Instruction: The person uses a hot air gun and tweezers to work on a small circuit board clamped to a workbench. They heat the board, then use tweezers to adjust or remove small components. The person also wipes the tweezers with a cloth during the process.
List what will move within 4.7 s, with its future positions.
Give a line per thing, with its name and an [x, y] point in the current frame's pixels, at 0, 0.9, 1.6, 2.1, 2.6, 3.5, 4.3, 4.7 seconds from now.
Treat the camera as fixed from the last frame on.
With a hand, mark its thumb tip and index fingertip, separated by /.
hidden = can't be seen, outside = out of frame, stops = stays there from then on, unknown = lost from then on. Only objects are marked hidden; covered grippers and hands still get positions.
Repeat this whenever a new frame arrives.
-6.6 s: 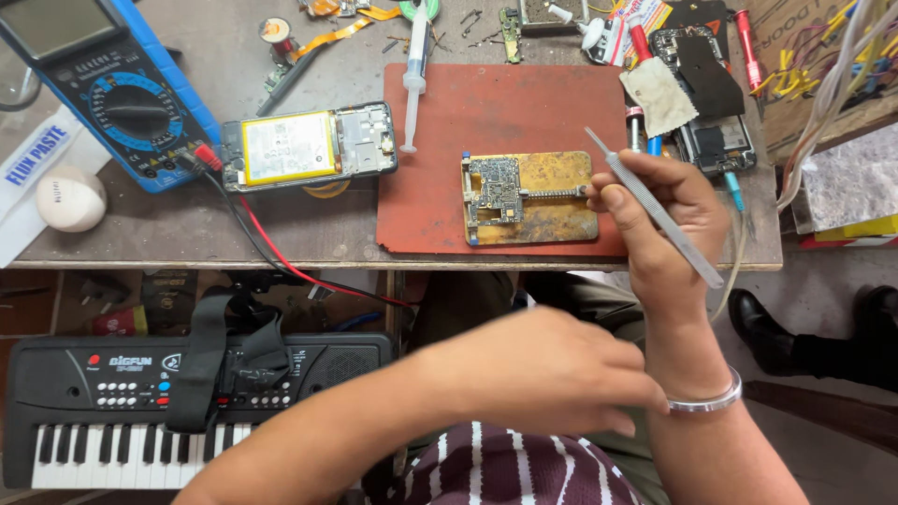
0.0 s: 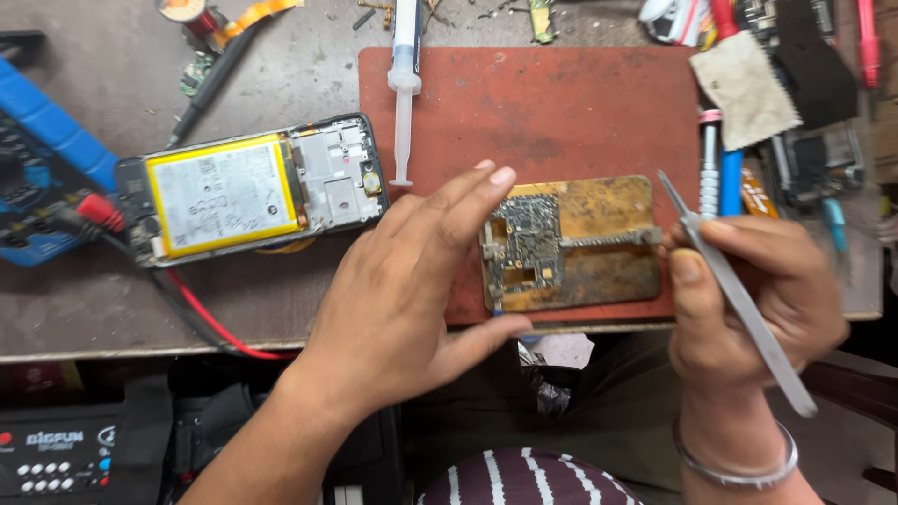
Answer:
metal tweezers: hidden [643, 363] [619, 374] [617, 373] stops
left hand: [520, 331]/[501, 170] [518, 353]/[511, 221] [517, 358]/[512, 220] stops

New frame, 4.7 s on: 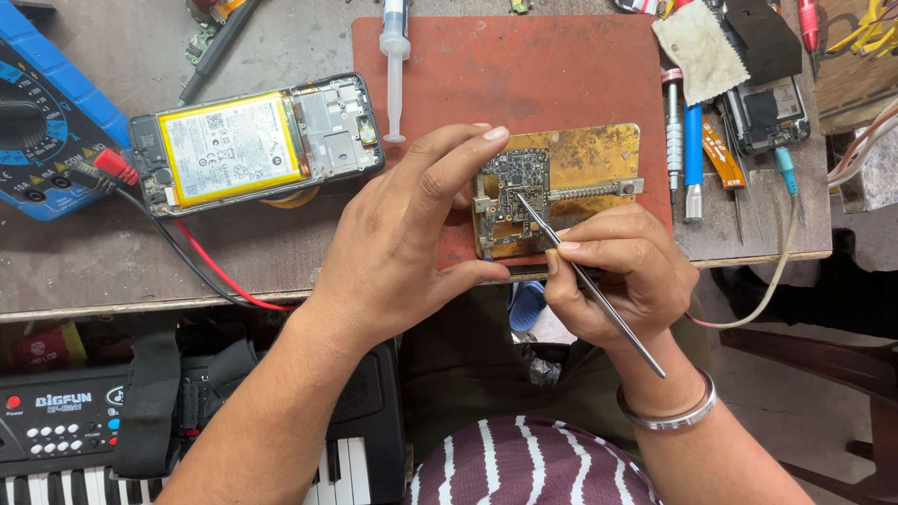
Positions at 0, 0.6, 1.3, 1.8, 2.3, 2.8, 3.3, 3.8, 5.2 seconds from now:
metal tweezers: [591, 286] [594, 286] [595, 284] [593, 284] [593, 284] [592, 287] [590, 286] [595, 291] [647, 269]
right hand: [550, 243]/[574, 244] [554, 242]/[576, 242] [555, 242]/[578, 240] [553, 242]/[576, 239] [551, 241]/[576, 241] [553, 243]/[575, 243] [552, 242]/[574, 242] [557, 248]/[579, 248] [564, 222]/[576, 215]

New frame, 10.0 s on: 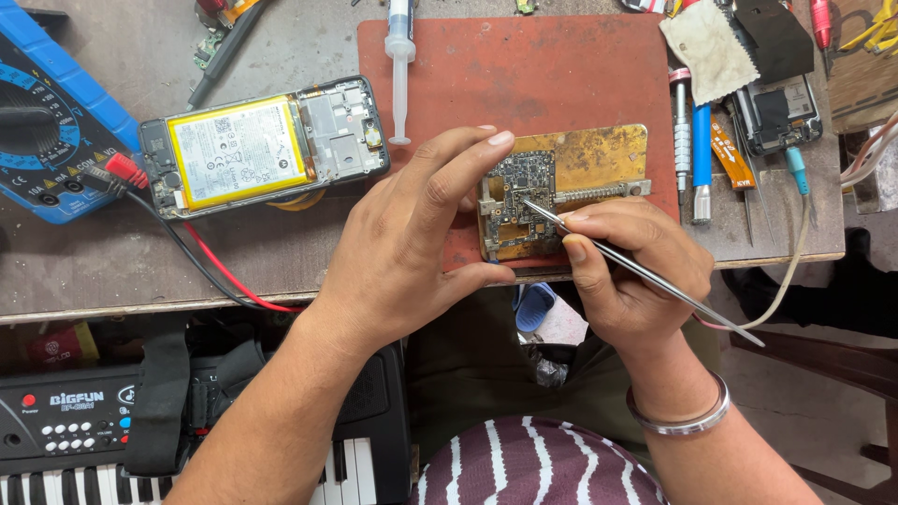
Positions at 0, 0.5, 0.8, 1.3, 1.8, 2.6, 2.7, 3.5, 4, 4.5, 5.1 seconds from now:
metal tweezers: [643, 272] [642, 275] [660, 275] [688, 259] [713, 257] [866, 126] [857, 118] [797, 144] outside [727, 375] [676, 435]
small off-white cloth: [707, 50] [707, 50] [707, 50] [707, 50] [707, 50] [707, 50] [707, 50] [707, 50] [760, 31] [598, 341] [546, 334]
left hand: [515, 286]/[502, 140] [513, 285]/[503, 141] [512, 286]/[502, 138] [513, 281]/[492, 121] [523, 282]/[510, 145] [479, 284]/[481, 264] [477, 284]/[479, 264] [471, 281]/[476, 261] [492, 304]/[499, 301] [607, 416]/[614, 364] [564, 356]/[573, 331]
right hand: [568, 227]/[578, 216] [567, 229]/[577, 218] [585, 229]/[599, 218] [628, 227]/[635, 214] [652, 241]/[664, 218] [804, 96]/[797, 92] [797, 89]/[785, 88] [746, 118]/[757, 104] outside [719, 357]/[688, 345] [628, 410]/[637, 403]

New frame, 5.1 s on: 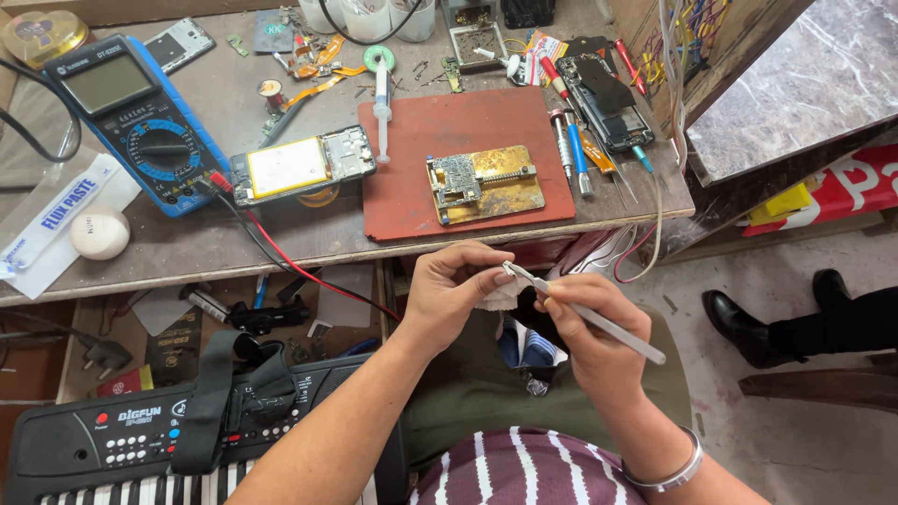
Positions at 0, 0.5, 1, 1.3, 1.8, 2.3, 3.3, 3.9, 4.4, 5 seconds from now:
metal tweezers: [585, 313] [571, 333] [579, 321] [618, 311] [641, 286] [606, 277] [599, 278] [597, 309] [587, 326] [575, 289]
small off-white cloth: [502, 289] [504, 295] [504, 291] [509, 291] [506, 277] [498, 256] [500, 260] [497, 278] [511, 303] [507, 289]
left hand: [504, 277]/[508, 259] [506, 280]/[512, 265] [506, 277]/[504, 270] [513, 285]/[509, 273] [502, 276]/[498, 240] [481, 256]/[487, 237] [482, 259]/[483, 236] [498, 275]/[498, 252] [505, 281]/[511, 269] [501, 269]/[508, 253]
right hand: [552, 305]/[553, 292] [542, 324]/[539, 318] [551, 315]/[551, 309] [580, 304]/[592, 291] [621, 283]/[625, 265] [576, 277]/[572, 254] [563, 270]/[563, 255] [559, 305]/[554, 295] [541, 313]/[542, 313] [550, 291]/[553, 281]

